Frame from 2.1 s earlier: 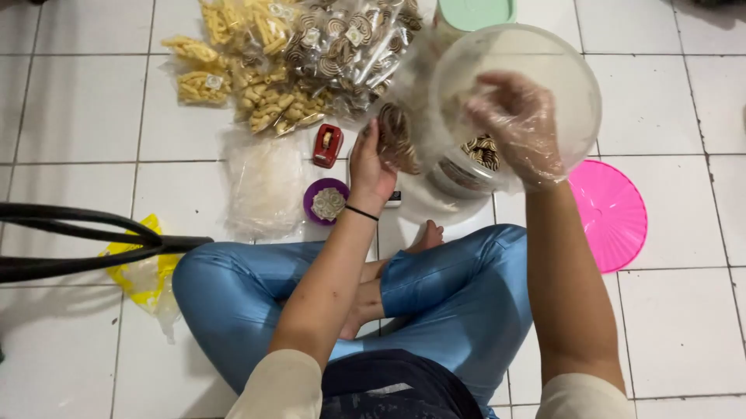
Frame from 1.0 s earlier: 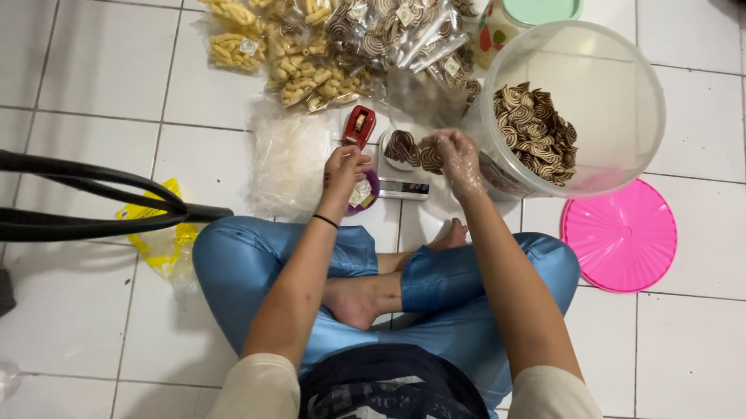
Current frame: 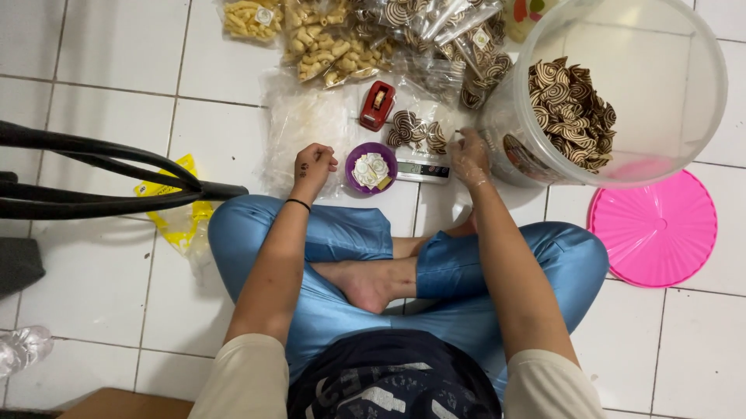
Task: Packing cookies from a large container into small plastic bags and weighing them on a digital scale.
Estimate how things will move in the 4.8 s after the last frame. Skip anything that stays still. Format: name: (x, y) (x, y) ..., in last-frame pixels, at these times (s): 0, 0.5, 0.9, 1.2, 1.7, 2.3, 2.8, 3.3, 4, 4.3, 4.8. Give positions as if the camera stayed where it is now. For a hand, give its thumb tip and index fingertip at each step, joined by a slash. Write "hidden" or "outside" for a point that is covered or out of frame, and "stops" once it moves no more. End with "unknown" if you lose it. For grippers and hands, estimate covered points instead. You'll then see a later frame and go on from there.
clear plastic bag of swirl cookies: (418, 130) (418, 130) (411, 132) (430, 125) (397, 170) (386, 176) (390, 181) (392, 183) (386, 178) (381, 179) (387, 175)
left hand: (330, 151)/(334, 154) (334, 153)/(338, 155) (352, 171)/(348, 165) (353, 157)/(344, 155) (382, 153)/(385, 162) (364, 160)/(364, 166) (371, 163)/(372, 170) (372, 163)/(374, 173) (370, 161)/(368, 165) (362, 160)/(359, 160) (369, 157)/(362, 158)
right hand: (453, 143)/(462, 130) (437, 128)/(475, 103) (439, 124)/(440, 120) (454, 119)/(455, 117) (407, 190)/(412, 186) (443, 183)/(434, 173) (454, 180)/(437, 180) (436, 190)/(432, 184) (437, 162)/(420, 177) (431, 163)/(425, 168) (433, 153)/(422, 163)

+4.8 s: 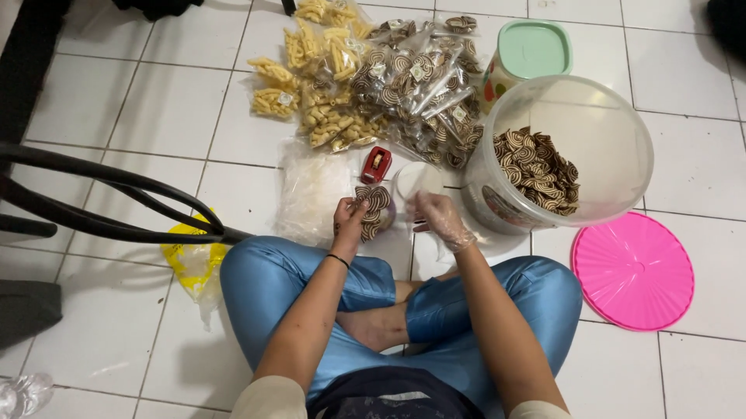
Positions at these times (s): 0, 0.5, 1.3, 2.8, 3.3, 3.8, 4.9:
clear plastic bag of swirl cookies: (380, 211) (381, 212) (375, 207) (347, 201) stops
left hand: (366, 202)/(360, 203) (362, 201)/(361, 204) (360, 193)/(362, 193) (326, 184)/(334, 192) stops
right hand: (417, 190)/(410, 202) (428, 191)/(429, 219) (405, 202)/(411, 174) (368, 218)/(372, 211) (374, 219)/(378, 211) (370, 230)/(376, 223) (397, 196)/(398, 194)

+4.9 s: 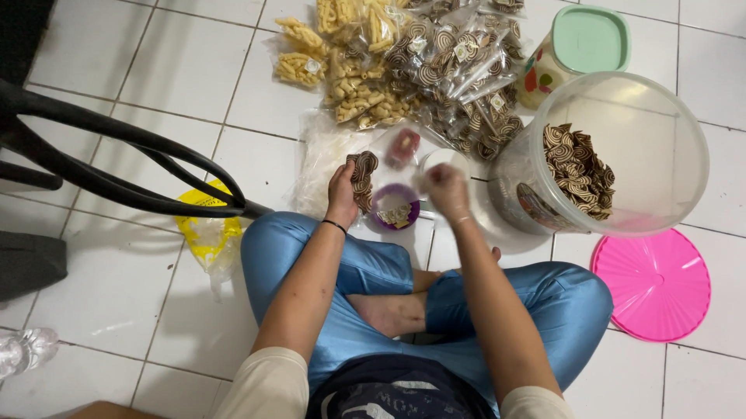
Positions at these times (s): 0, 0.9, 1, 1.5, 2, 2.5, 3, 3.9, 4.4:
clear plastic bag of swirl cookies: (369, 179) (375, 180) (375, 180) (380, 180) (413, 214) (418, 212) (421, 208) (441, 197) (454, 186)
small white paper label: (420, 182) (375, 177) (371, 178) hidden hidden hidden hidden hidden hidden
left hand: (349, 159)/(356, 168) (363, 156)/(348, 161) (362, 157)/(348, 162) (370, 170)/(378, 175) (395, 190)/(412, 190) (403, 191)/(410, 193) (397, 185)/(408, 191) (410, 160)/(414, 165) (425, 158)/(435, 162)
right hand: (422, 180)/(423, 177) (381, 176)/(385, 174) (379, 172)/(383, 173) (439, 154)/(437, 134) (438, 194)/(434, 202) (436, 202)/(440, 192) (439, 202)/(440, 195) (467, 173)/(465, 185) (484, 169)/(476, 176)

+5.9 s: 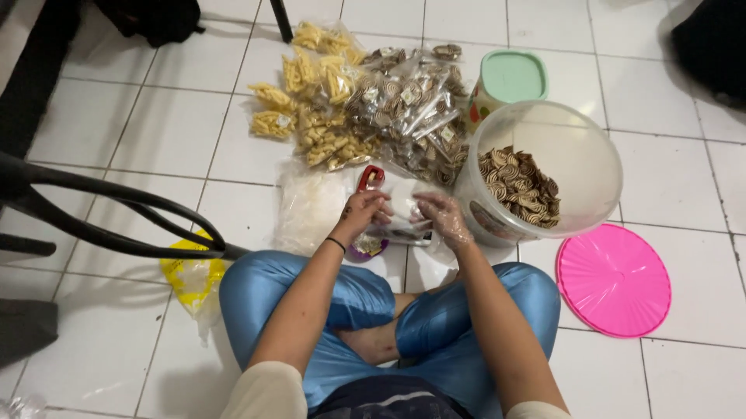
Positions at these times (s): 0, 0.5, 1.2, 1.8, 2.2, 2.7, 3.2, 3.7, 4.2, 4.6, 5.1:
left hand: (382, 200)/(389, 197) (378, 199)/(387, 193) (372, 199)/(379, 194) (382, 198)/(380, 193) (380, 196)/(380, 191) (377, 193)/(381, 188) (372, 197)/(382, 193) (382, 203)/(381, 190) (377, 201)/(380, 191) (388, 217)/(391, 205) (379, 200)/(385, 193)

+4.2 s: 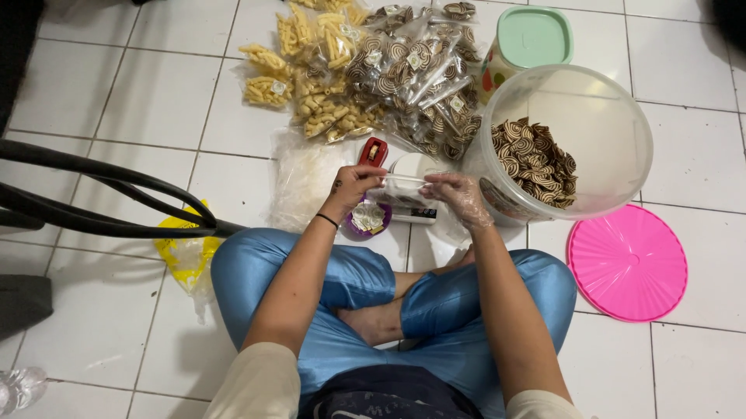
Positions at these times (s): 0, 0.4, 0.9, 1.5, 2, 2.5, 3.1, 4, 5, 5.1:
clear plastic bag of swirl cookies: (403, 198) (403, 206) (402, 199) (402, 199) (404, 206) (406, 212) (402, 205) (402, 212) (398, 212) (396, 216)
left hand: (380, 180)/(384, 169) (391, 197)/(395, 184) (383, 178)/(389, 171) (386, 182)/(387, 173) (384, 184)/(386, 175) (387, 188)/(389, 181) (386, 185)/(387, 178) (392, 198)/(393, 191) stops
right hand: (434, 184)/(430, 176) (421, 193)/(420, 183) (427, 185)/(421, 178) (421, 185)/(421, 181) (425, 192)/(421, 182) (422, 190)/(422, 189) (426, 190)/(422, 181) (420, 191)/(423, 187) (423, 197)/(415, 184) (419, 199)/(412, 189)

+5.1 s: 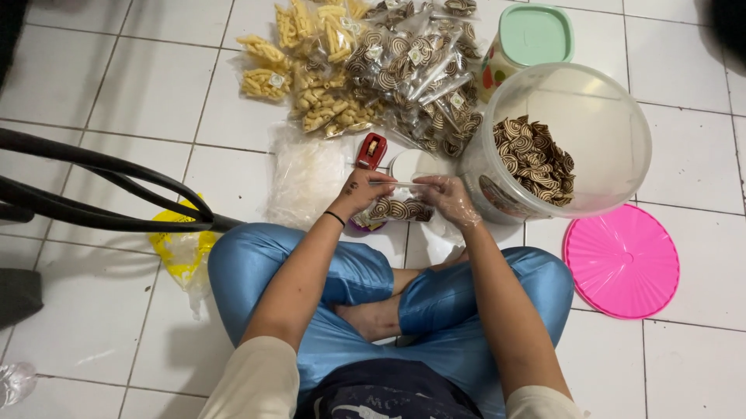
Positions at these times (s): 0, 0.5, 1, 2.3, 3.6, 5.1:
clear plastic bag of swirl cookies: (397, 206) (396, 206) (399, 208) (404, 197) (409, 182) (408, 184)
left hand: (392, 189)/(395, 179) (394, 192)/(396, 188) (391, 185)/(394, 186) (386, 179)/(388, 175) (370, 161)/(366, 165) (368, 159)/(372, 155)
right hand: (421, 190)/(414, 180) (406, 199)/(408, 192) (423, 195)/(418, 191) (434, 188)/(429, 188) (425, 172)/(426, 174) (422, 176)/(422, 177)

